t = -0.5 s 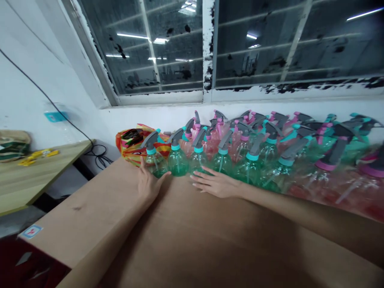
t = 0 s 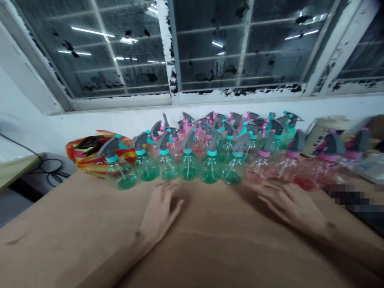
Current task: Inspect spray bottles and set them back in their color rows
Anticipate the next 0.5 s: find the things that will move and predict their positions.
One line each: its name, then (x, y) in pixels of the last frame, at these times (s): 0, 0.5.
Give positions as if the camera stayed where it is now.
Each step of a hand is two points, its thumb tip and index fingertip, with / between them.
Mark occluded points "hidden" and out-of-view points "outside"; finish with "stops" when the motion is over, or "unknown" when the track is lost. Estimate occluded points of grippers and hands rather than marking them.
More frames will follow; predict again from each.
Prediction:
left hand: (179, 200)/(176, 187) (233, 187)/(224, 181)
right hand: (265, 202)/(257, 190) (295, 187)/(337, 161)

